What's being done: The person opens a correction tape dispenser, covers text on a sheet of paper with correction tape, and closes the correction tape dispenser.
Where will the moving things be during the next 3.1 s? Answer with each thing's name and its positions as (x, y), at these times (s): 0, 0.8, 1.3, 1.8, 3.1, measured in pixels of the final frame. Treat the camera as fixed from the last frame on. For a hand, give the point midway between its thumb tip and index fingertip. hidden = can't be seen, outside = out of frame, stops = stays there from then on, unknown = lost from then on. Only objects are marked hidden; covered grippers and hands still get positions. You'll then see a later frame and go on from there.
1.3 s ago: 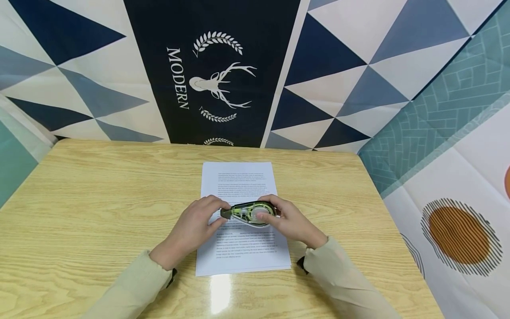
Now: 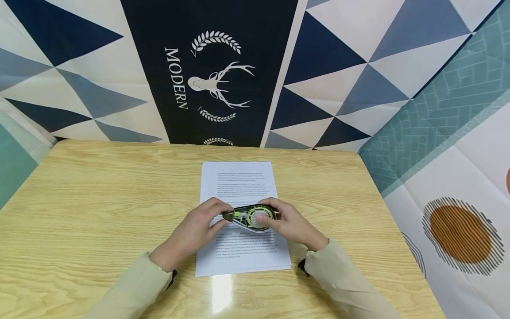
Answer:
green and black correction tape dispenser: (251, 217) (250, 223) (268, 206) (298, 194) hidden
left hand: (239, 217) (238, 217) (227, 214) (225, 215) unknown
right hand: (263, 213) (265, 216) (285, 200) (314, 191) unknown

